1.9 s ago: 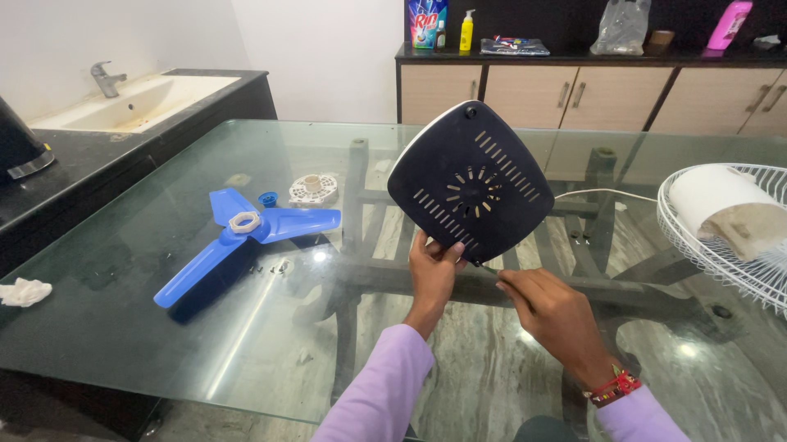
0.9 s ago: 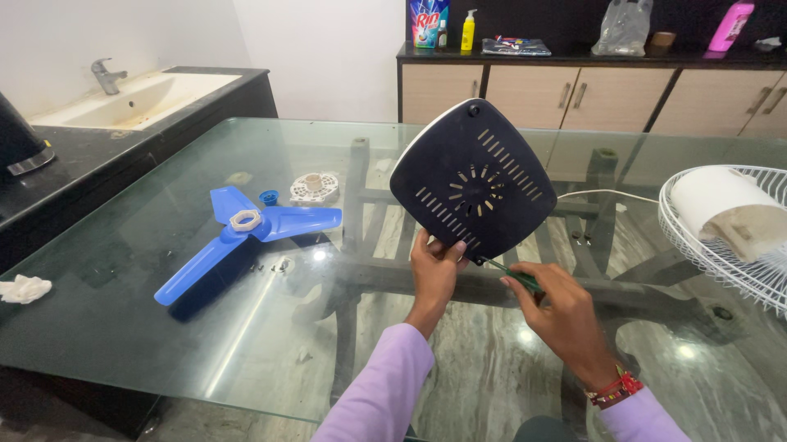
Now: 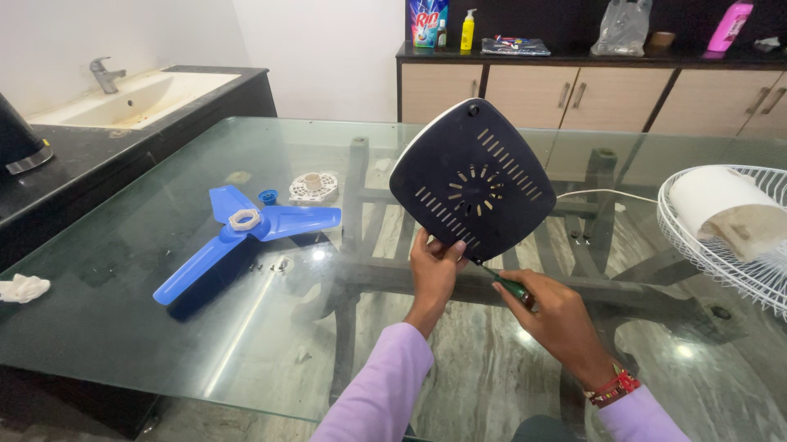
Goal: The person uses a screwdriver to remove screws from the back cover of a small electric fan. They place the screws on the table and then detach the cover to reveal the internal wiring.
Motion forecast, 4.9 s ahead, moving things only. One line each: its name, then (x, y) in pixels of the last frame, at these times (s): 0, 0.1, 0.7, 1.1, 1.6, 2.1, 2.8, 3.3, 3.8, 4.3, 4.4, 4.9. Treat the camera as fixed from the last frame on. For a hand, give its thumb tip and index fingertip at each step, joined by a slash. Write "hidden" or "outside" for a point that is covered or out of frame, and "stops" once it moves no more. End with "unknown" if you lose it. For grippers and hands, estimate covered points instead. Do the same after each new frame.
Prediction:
green screwdriver: (508, 285) (508, 285) (510, 283) (509, 282) (507, 282) (505, 280) (513, 282) (507, 287) (505, 286) (495, 273) (497, 268) (523, 265)
right hand: (499, 293)/(503, 275) (499, 293)/(504, 276) (500, 290)/(506, 275) (498, 290)/(506, 273) (529, 295)/(501, 277) (524, 299)/(505, 292) (501, 289)/(503, 267) (495, 293)/(496, 273) (495, 295)/(493, 273) (520, 293)/(485, 270) (525, 283)/(489, 267) (518, 278)/(517, 254)

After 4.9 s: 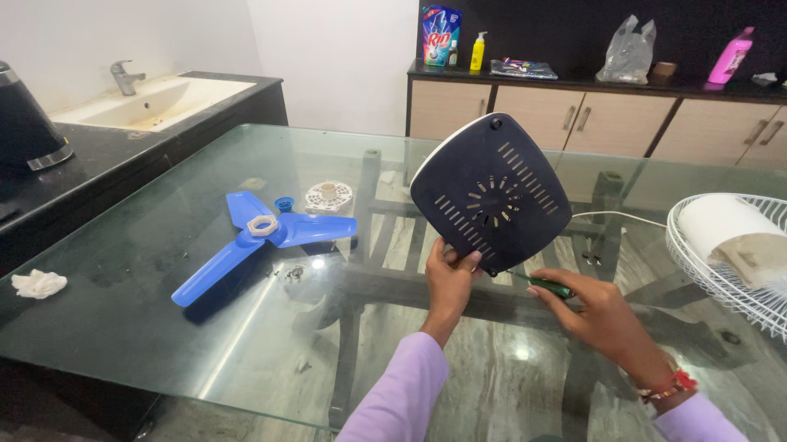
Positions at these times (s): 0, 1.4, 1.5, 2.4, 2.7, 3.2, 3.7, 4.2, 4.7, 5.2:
green screwdriver: (541, 284) (534, 299) (532, 298) (511, 291) (522, 284) (530, 302) (527, 301) (520, 286) (515, 281) (569, 290)
right hand: (535, 296)/(535, 272) (521, 302)/(524, 285) (519, 305)/(525, 286) (521, 307)/(512, 293) (540, 307)/(522, 291) (521, 313)/(527, 289) (514, 311)/(518, 287) (517, 298)/(515, 277) (523, 303)/(512, 286) (563, 299)/(566, 276)

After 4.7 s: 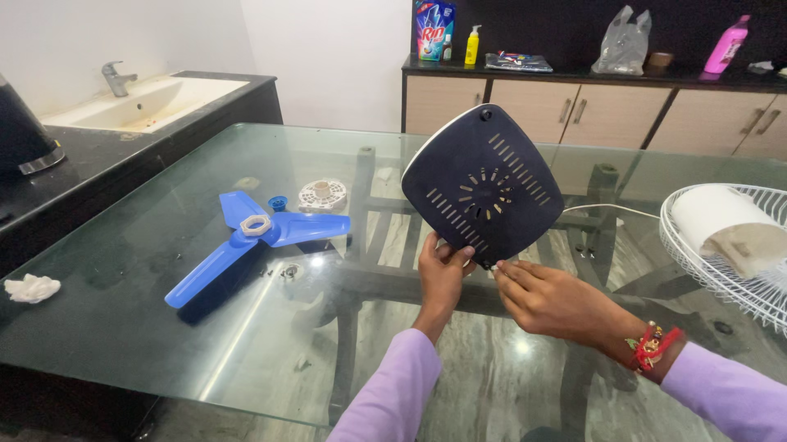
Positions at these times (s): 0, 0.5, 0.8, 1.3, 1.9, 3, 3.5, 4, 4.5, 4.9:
green screwdriver: (509, 274) (563, 282) (586, 300) (576, 308) (587, 311) stops
small screw with black rubber foot: (487, 265) (486, 264) (488, 265) (488, 264) (493, 261) (498, 262) (569, 241) (598, 272) (601, 266) (610, 265)
right hand: (518, 296)/(507, 279) (558, 290)/(560, 268) (577, 304)/(583, 288) (566, 295)/(574, 278) (485, 272)/(499, 255) (495, 268)/(499, 254) (571, 244)/(575, 229) (611, 267)/(606, 264) (614, 264)/(609, 260) (624, 261)/(618, 260)

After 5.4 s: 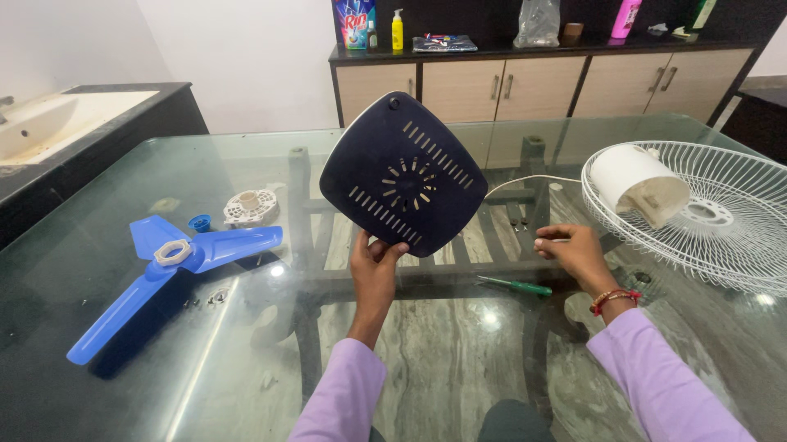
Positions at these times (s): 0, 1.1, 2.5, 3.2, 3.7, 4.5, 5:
black vented fan base cover: (403, 176) (399, 212) (387, 233) (381, 237) (388, 234) stops
white fan body with motor: (352, 125) (403, 156) (390, 183) stops
small screw with black rubber foot: (537, 243) (540, 226) (537, 219) (536, 240) (538, 223) (532, 225) (532, 225)
left hand: (403, 244)/(383, 219) (378, 236)/(319, 216) (398, 251)/(371, 223) (407, 260)/(404, 243) (402, 254)/(398, 239) (390, 252)/(384, 237) (351, 241)/(310, 222)
right hand: (538, 241)/(537, 233) (547, 219)/(544, 215) (540, 221)/(540, 205) (537, 243)/(540, 238) (538, 228)/(543, 219) (510, 277)/(517, 263) (507, 285)/(507, 278)

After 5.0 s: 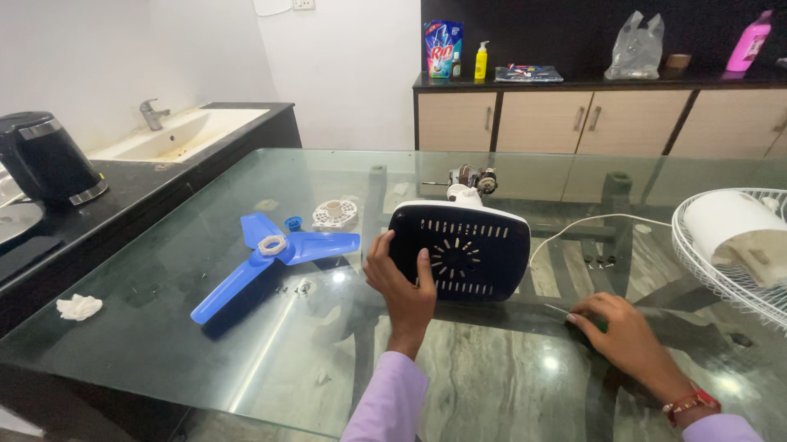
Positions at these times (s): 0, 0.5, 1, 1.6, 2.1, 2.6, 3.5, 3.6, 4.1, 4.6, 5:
black vented fan base cover: (459, 253) (464, 256) (506, 259) stops
white fan body with motor: (464, 204) (471, 205) (486, 210) stops
green screwdriver: (580, 317) (605, 295) (612, 288) (517, 257) (494, 256) (485, 258) (593, 205) (584, 197) (547, 180) (540, 179) (536, 183)
left hand: (423, 253)/(390, 231) (424, 232)/(407, 193) (468, 246)/(445, 213) (464, 254)/(448, 215) (459, 251)/(441, 211) (460, 252)/(443, 214) (493, 234)/(482, 212) (500, 234)/(490, 211) (500, 236)/(478, 209) (494, 237)/(484, 208) (493, 243)/(481, 211)
right hand: (573, 320)/(575, 314) (599, 294)/(599, 289) (610, 298)/(612, 278) (515, 265)/(513, 248) (488, 258)/(488, 243) (476, 267)/(478, 244) (585, 203)/(582, 201) (581, 193)/(572, 195) (540, 177)/(541, 190) (527, 178)/(530, 190) (522, 183)/(527, 199)

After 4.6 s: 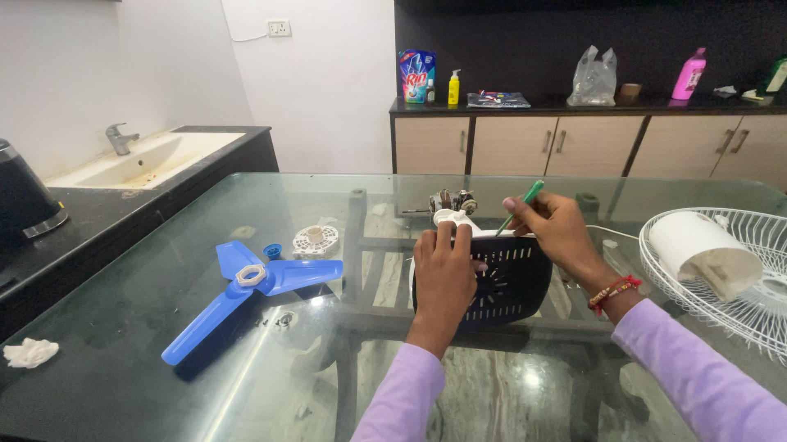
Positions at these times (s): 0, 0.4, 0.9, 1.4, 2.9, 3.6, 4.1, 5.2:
black vented fan base cover: (487, 282) (490, 285) (492, 286) (487, 283) (476, 289) (461, 310) (479, 321) (507, 340)
white fan body with motor: (469, 230) (469, 233) (470, 234) (469, 235) (465, 237) (467, 253) stops
green screwdriver: (523, 205) (520, 209) (529, 207) (582, 229) (565, 295) (550, 311) (570, 303) (607, 322)
left hand: (479, 262)/(468, 234) (479, 268)/(467, 237) (475, 272)/(470, 237) (465, 289)/(444, 251) (431, 304)/(397, 280) (413, 300)/(395, 293) (418, 288)/(411, 280) (440, 293)/(443, 292)
right hand: (510, 203)/(513, 215) (505, 208)/(510, 224) (517, 194)/(519, 216) (588, 211)/(575, 229) (545, 284)/(549, 285) (527, 306)/(523, 307) (547, 292)/(541, 289) (603, 329)/(608, 319)

